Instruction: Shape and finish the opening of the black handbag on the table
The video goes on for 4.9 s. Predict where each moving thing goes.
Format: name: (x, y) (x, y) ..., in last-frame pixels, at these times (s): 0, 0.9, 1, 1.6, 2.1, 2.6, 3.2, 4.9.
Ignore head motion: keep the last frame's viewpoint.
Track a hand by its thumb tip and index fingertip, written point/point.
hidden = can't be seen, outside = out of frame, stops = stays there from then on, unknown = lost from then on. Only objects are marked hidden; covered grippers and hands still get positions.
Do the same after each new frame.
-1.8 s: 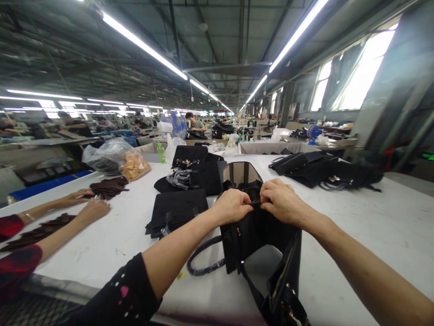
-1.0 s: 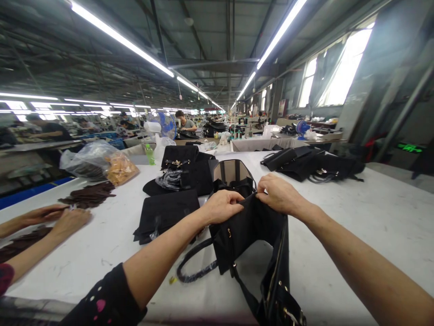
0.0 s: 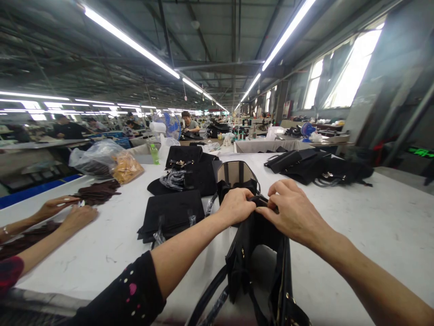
black handbag with gold hardware: (260, 258) (259, 257) (259, 256) (261, 254) (260, 253) (257, 253) (255, 254) (276, 259)
left hand: (253, 205)/(256, 203) (250, 205)/(255, 201) (249, 205)/(254, 201) (251, 205)/(256, 202) (255, 203)/(259, 202) (255, 202)/(259, 202) (256, 203)/(257, 204) (264, 203)/(261, 200)
right hand: (260, 208)/(271, 211) (272, 209)/(275, 212) (265, 209)/(273, 211) (265, 204)/(266, 200) (267, 201)/(268, 197) (264, 201)/(265, 198) (264, 202)/(260, 197) unknown

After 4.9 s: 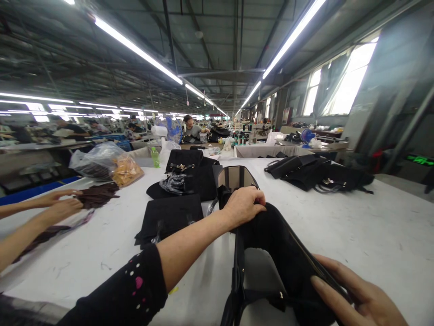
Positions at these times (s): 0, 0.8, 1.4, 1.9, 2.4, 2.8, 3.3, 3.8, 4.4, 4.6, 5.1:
black handbag with gold hardware: (278, 270) (270, 248) (270, 248) (272, 250) (273, 249) (273, 248) (270, 248) stops
left hand: (265, 210)/(263, 207) (250, 205)/(248, 199) (253, 204)/(250, 200) (257, 200)/(252, 199) (253, 200)/(250, 201) (251, 200)/(248, 202) (252, 208)/(252, 197) (258, 203)/(259, 196) (262, 208)/(258, 203) (265, 205)/(259, 203) (261, 200)/(258, 201)

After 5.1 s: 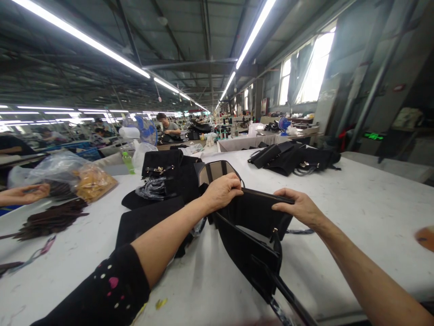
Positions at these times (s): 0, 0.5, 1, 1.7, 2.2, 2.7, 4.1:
black handbag with gold hardware: (254, 237) (254, 236) (254, 238) (252, 241) (251, 237) (261, 253) (262, 255)
left hand: (243, 193)/(239, 195) (242, 192)/(237, 193) (241, 191)/(237, 192) (241, 191)/(236, 192) (234, 208)/(228, 187) (230, 209)/(237, 204) (241, 205)/(238, 204)
right hand: (272, 206)/(273, 200) (271, 200)/(270, 198) (262, 198)/(266, 200) (246, 191)/(248, 195) (245, 190)/(244, 193) (263, 204)/(262, 208) (257, 205)/(254, 204)

